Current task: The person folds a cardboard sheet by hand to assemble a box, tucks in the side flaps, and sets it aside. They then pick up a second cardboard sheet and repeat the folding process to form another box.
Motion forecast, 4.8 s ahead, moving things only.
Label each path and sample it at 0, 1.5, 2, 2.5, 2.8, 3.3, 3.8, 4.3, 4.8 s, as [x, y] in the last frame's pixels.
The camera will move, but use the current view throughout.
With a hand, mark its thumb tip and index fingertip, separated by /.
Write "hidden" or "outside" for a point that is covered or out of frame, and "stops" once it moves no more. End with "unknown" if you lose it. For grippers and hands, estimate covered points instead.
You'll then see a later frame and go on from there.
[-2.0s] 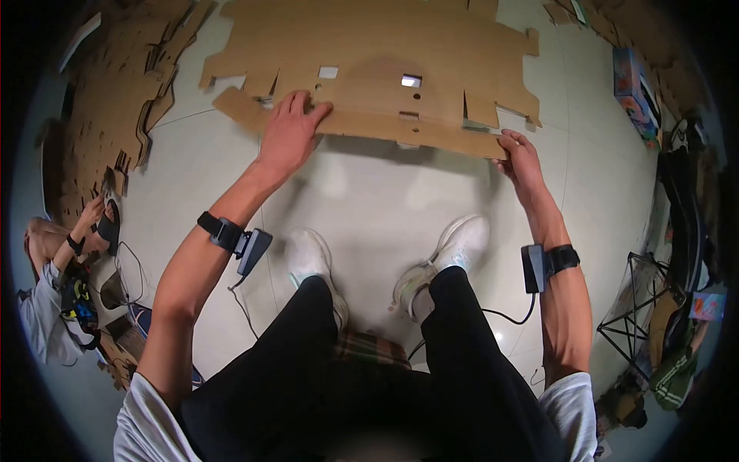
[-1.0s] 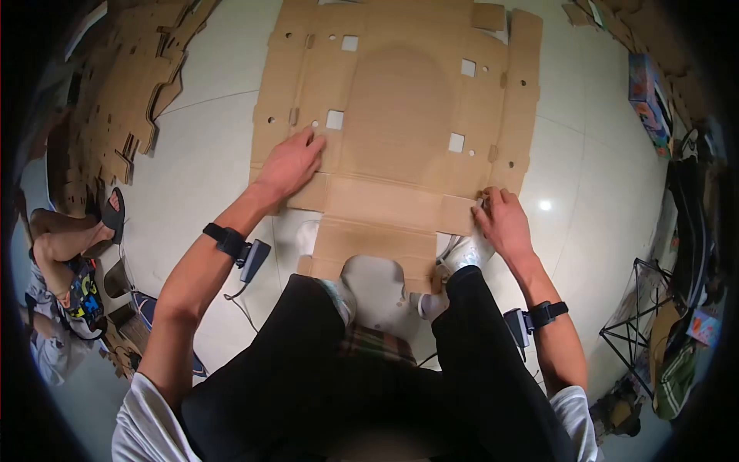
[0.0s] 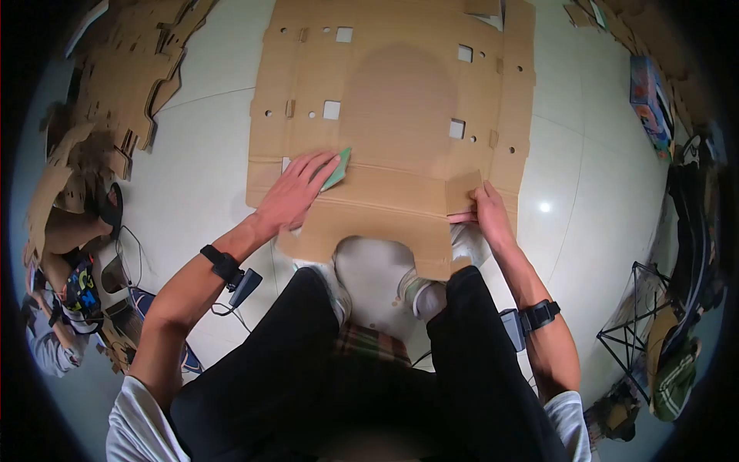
cardboard sheet folded into a colorful printed box: [396, 102] [384, 114] [397, 104] [394, 103] [409, 89] [411, 91] [408, 113] [403, 115] [399, 121]
left hand: [324, 197]/[340, 158] [337, 206]/[351, 186] [272, 166]/[271, 157] [269, 186]/[274, 193] [278, 131]/[294, 137] [293, 137]/[283, 128] [316, 167]/[337, 146] [358, 218]/[360, 207] [319, 220]/[348, 203]
right hand: [473, 190]/[462, 183] [429, 198]/[425, 170] [454, 187]/[482, 147] [454, 186]/[481, 146] [460, 174]/[484, 135] [466, 173]/[484, 132] [444, 206]/[440, 158] [445, 209]/[422, 165] [444, 208]/[424, 165]

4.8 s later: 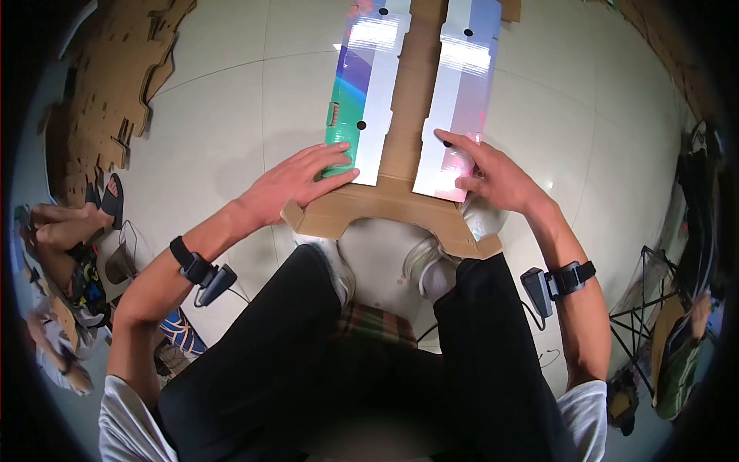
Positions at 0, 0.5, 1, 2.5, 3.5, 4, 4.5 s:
cardboard sheet folded into a colorful printed box: [413, 87] [405, 81] [420, 74] [430, 79] [434, 85] [446, 95] [467, 103]
left hand: [328, 195]/[360, 175] [338, 135]/[330, 134] [346, 111]/[324, 87] [386, 143]/[380, 132] [395, 150]/[381, 137] [373, 156]/[402, 141] [367, 116]/[383, 94]
right hand: [463, 181]/[441, 134] [478, 182]/[460, 152] [485, 142]/[485, 138] [443, 154]/[429, 120] [448, 162]/[436, 134] [458, 175]/[451, 146] [442, 211]/[449, 169]

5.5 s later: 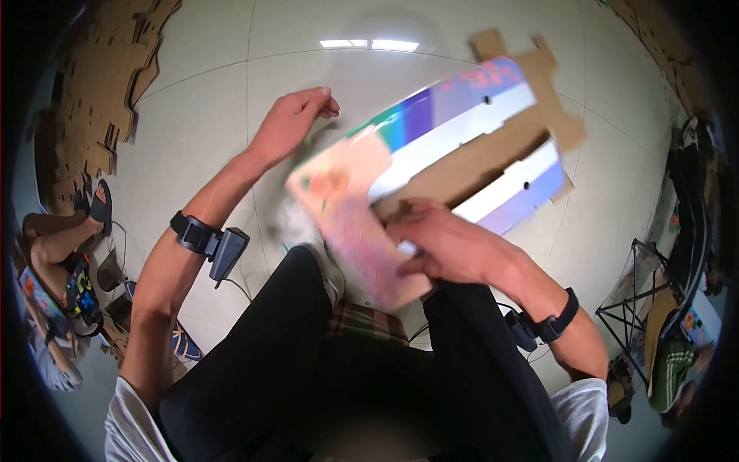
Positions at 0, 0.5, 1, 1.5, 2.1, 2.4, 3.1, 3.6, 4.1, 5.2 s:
cardboard sheet folded into a colorful printed box: [445, 176] [418, 212] [366, 185] [470, 119] [422, 215] [413, 170] [411, 150] [438, 116] [481, 92] [454, 200]
left hand: [325, 87]/[334, 111] [365, 40]/[376, 54] [435, 79]/[446, 42] [421, 82]/[414, 66] [384, 26]/[397, 42] outside/[406, 12] outside [388, 4]/[393, 21] [382, 27]/[359, 36] [359, 74]/[346, 69]
right hand: [403, 272]/[393, 241] [403, 340]/[387, 322] [468, 120]/[495, 94] [478, 124]/[483, 105] [514, 115]/[499, 116] [510, 80]/[491, 78] [524, 72]/[515, 56] [511, 89]/[494, 88] [499, 97]/[496, 118] [498, 107]/[492, 141]

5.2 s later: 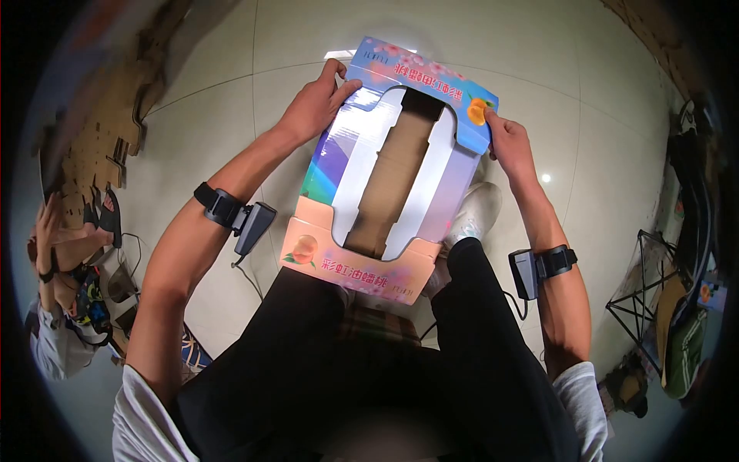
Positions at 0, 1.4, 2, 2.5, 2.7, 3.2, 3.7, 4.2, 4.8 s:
cardboard sheet folded into a colorful printed box: [393, 173] [386, 180] [462, 129] [650, 135] stops
cardboard sheet folded into a colorful printed box: hidden [246, 59] [246, 59] [269, 15] outside [362, 33] [368, 63] [361, 58] [351, 60]
left hand: [355, 85]/[343, 80] [393, 145]/[405, 126] [280, 98]/[280, 93] [280, 101]/[280, 101] [306, 85]/[312, 91] [516, 102]/[520, 71] [280, 164]/[283, 142] [301, 158]/[316, 125] [317, 175]/[325, 122]
right hand: [486, 107]/[482, 139] [469, 120]/[479, 126] [542, 116]/[532, 112] [524, 156]/[511, 167] [507, 140]/[502, 148] [454, 157]/[457, 148] [439, 178]/[446, 155] [442, 157]/[444, 138] [459, 140]/[456, 141]

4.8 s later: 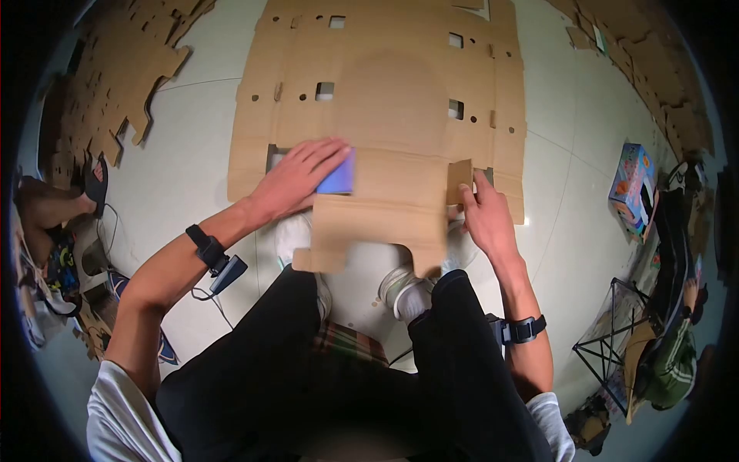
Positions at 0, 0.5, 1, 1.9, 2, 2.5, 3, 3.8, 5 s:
cardboard sheet folded into a colorful printed box: [387, 92] [400, 118] [403, 117] [400, 126] [408, 130] [407, 136] [411, 133] [423, 136] [429, 143]
left hand: [326, 195]/[345, 145] [320, 200]/[350, 175] [327, 200]/[354, 173] [331, 197]/[358, 171] [333, 201]/[359, 175] [302, 178]/[327, 156] [280, 134]/[292, 140] [311, 133]/[311, 115] [313, 164]/[363, 174]
right hand: [466, 182]/[461, 183] [481, 232]/[473, 213] [509, 229]/[523, 213] [455, 200]/[458, 199] [425, 210]/[435, 208] [420, 217]/[419, 197] [425, 213]/[420, 196] [430, 207]/[426, 193] [429, 206]/[428, 189]

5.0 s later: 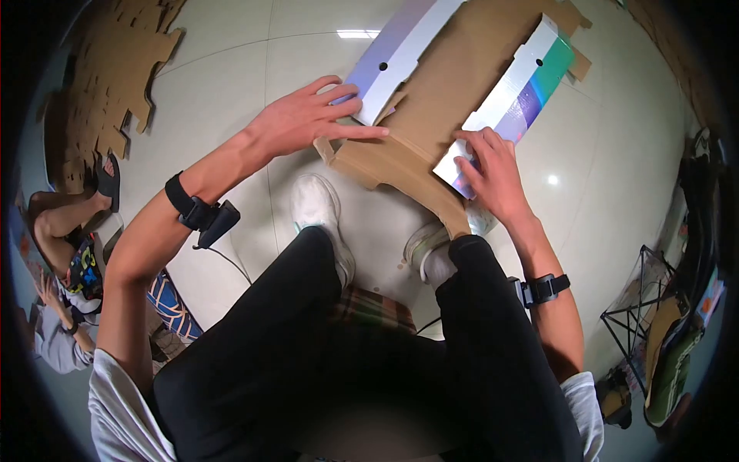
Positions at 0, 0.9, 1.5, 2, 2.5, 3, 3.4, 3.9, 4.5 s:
cardboard sheet folded into a colorful printed box: [460, 87] [461, 97] [462, 91] [468, 92] [469, 90] [475, 92] [442, 68] [381, 103] [373, 114]
left hand: [329, 120]/[385, 127] [380, 140]/[370, 111] [380, 109]/[374, 66] [387, 82]/[380, 64] [399, 73]/[393, 57] [402, 77]/[414, 45] [409, 108]/[411, 102] [354, 166]/[381, 157] [361, 175]/[357, 164]
right hand: [462, 160]/[459, 141] [469, 128]/[460, 124] [476, 165]/[484, 159] [477, 159]/[487, 149] [475, 166]/[483, 146] [475, 154]/[509, 119] [477, 144]/[497, 96] [466, 158]/[469, 134] [453, 196]/[453, 165]

